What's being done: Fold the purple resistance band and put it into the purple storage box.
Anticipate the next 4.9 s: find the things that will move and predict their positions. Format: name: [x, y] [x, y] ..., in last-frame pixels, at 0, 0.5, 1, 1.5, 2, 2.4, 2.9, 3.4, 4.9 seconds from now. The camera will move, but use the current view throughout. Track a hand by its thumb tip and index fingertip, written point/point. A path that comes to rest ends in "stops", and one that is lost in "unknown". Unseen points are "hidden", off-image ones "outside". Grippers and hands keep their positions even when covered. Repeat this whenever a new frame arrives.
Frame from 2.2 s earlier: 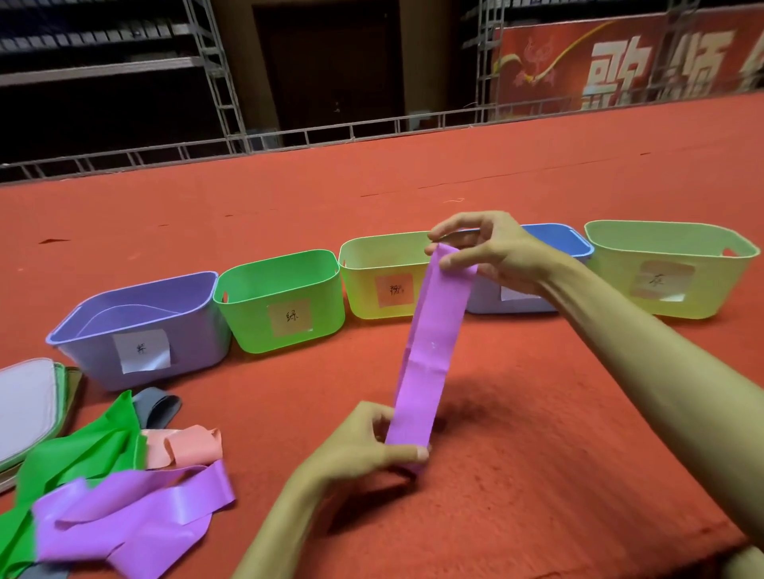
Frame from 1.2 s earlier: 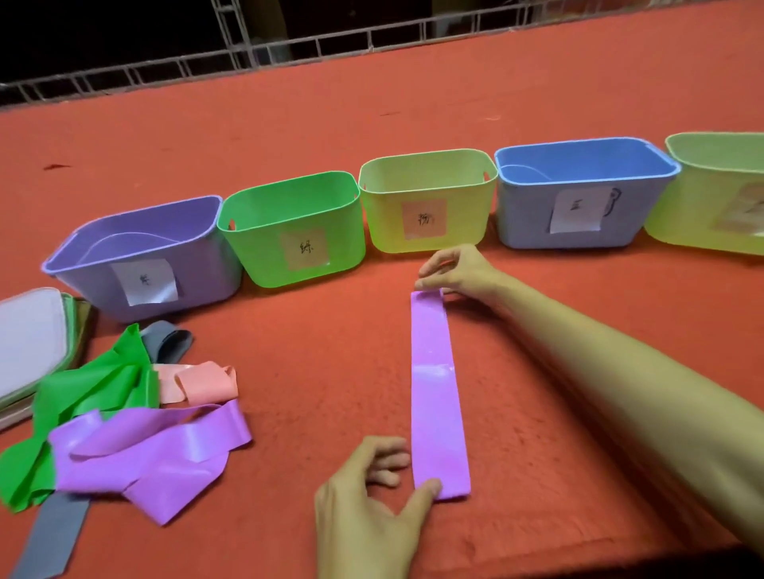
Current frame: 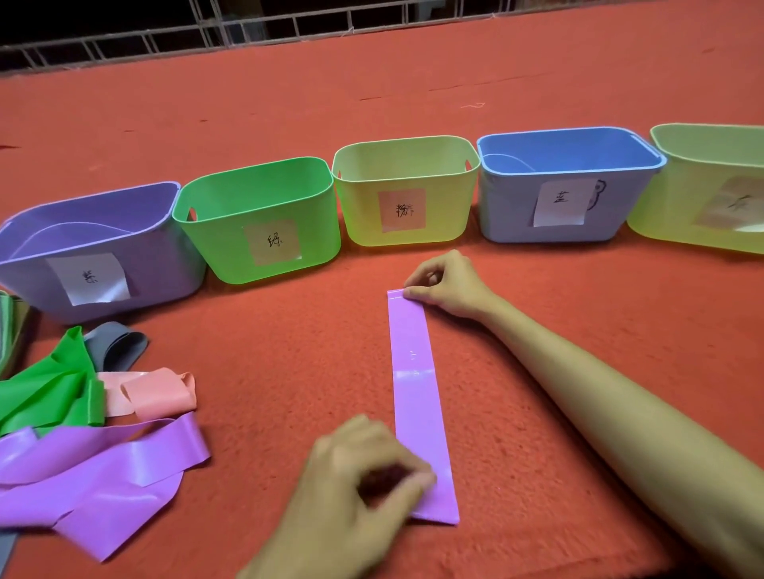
purple resistance band: [417, 389] [419, 394] [419, 397] [418, 398] [419, 400] [419, 404] [419, 406] [419, 408] [416, 377]
left hand: [431, 479]/[423, 480] [392, 282]/[395, 285] [394, 291]/[398, 290] [395, 286]/[396, 291] [397, 297]/[399, 296] [396, 295]/[398, 296] [398, 301]/[400, 299] [400, 309]/[398, 305] [395, 290]/[392, 291]

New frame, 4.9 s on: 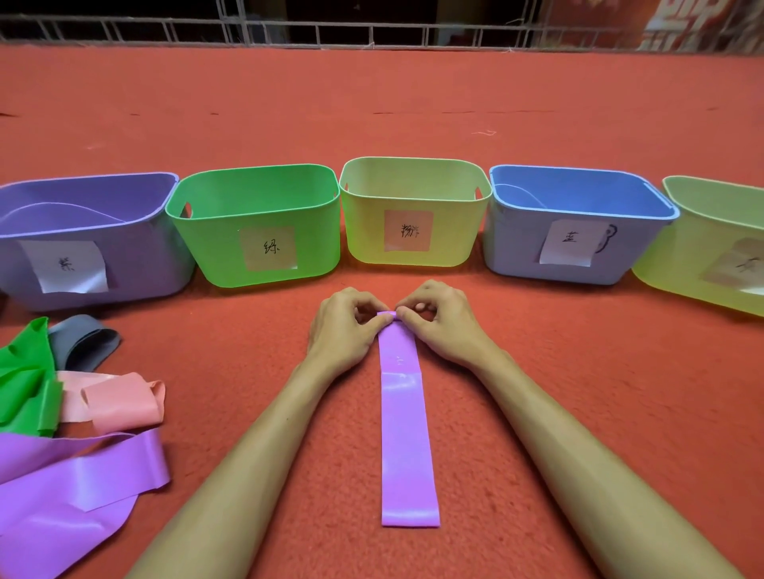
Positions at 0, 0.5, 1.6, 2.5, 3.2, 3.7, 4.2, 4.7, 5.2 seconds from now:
purple resistance band: [405, 407] [405, 405] [404, 406] [400, 384] [401, 378] [402, 377] [401, 372] [402, 372] [402, 365]

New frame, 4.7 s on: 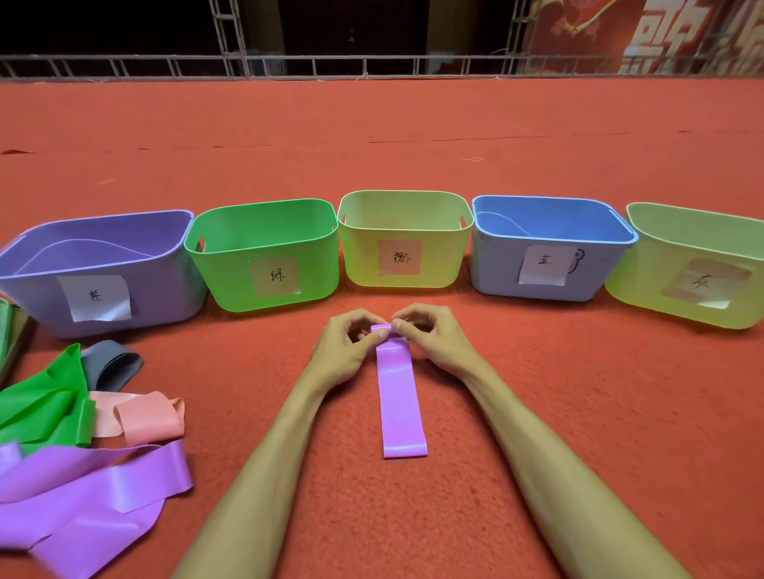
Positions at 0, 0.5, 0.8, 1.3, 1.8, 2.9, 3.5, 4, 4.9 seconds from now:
purple resistance band: [398, 386] [398, 379] [398, 372] [398, 363] [404, 357] [405, 349] [402, 344] [400, 335] [397, 329]

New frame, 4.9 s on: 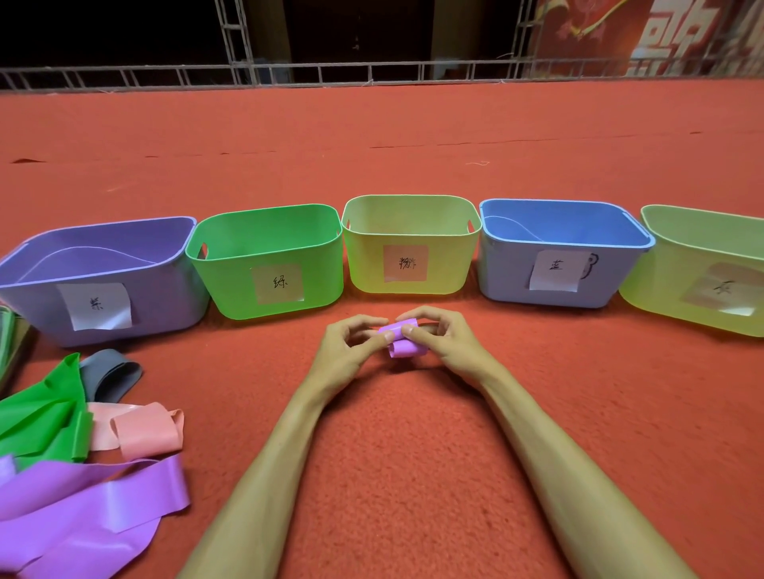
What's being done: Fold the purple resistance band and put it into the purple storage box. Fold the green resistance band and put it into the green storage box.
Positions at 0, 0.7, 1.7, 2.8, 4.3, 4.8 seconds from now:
purple resistance band: [402, 338] [398, 333] [136, 200] [115, 274] hidden hidden
green resistance band: [30, 421] [30, 421] [30, 421] [30, 421] [24, 420] [56, 292]
left hand: [393, 336]/[391, 326] [392, 345]/[390, 326] [138, 224]/[136, 216] [113, 287]/[100, 280] outside/[9, 403] [48, 222]/[57, 219]
right hand: [404, 329]/[399, 323] [399, 336]/[397, 330] [129, 206]/[146, 208] [135, 281]/[136, 279] [152, 414]/[146, 411] [115, 286]/[139, 255]

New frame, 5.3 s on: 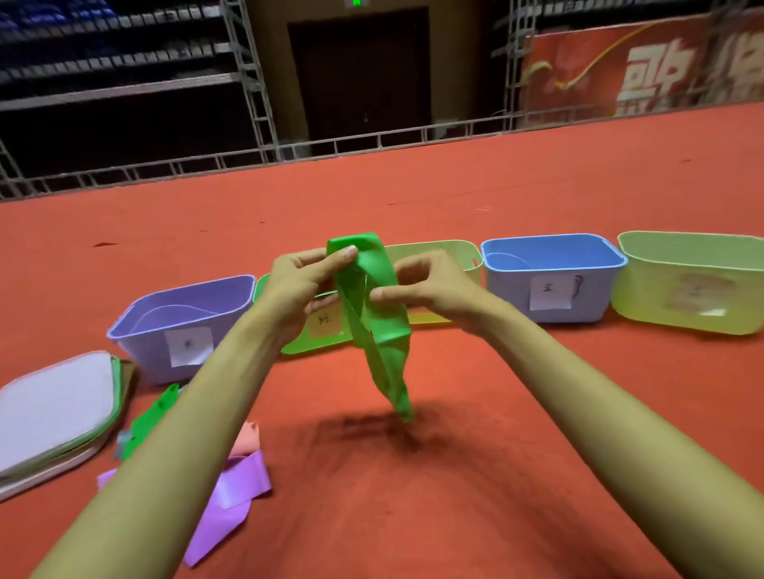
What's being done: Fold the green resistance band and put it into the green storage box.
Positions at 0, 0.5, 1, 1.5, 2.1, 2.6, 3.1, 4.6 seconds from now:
green resistance band: [376, 316] [375, 348] [396, 366] [444, 312] [447, 308] [439, 416] [433, 428] [433, 446]
left hand: [354, 254]/[357, 258] [344, 290]/[341, 300] [363, 303]/[369, 309] [409, 397]/[416, 391] [443, 405]/[443, 407] [447, 523]/[430, 535] [418, 451]/[391, 488] [417, 357]/[418, 357]
right hand: [376, 300]/[376, 294] [420, 342]/[414, 296] [431, 336]/[412, 321] [430, 225]/[425, 214] [448, 202]/[444, 201] [431, 323]/[435, 323] [425, 337]/[431, 341] [427, 355]/[429, 357]

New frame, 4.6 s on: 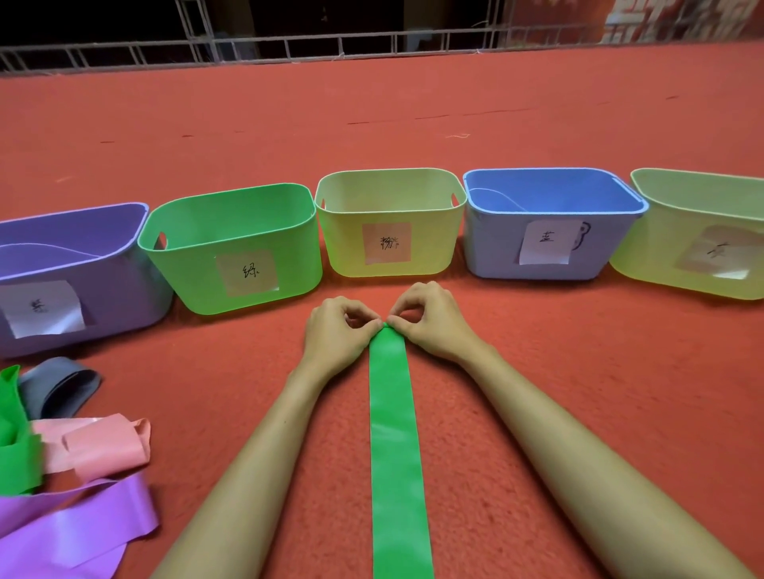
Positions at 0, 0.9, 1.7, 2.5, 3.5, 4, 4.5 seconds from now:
green resistance band: [395, 444] [396, 446] [395, 449] [393, 428] [395, 418] [393, 409] [391, 406]

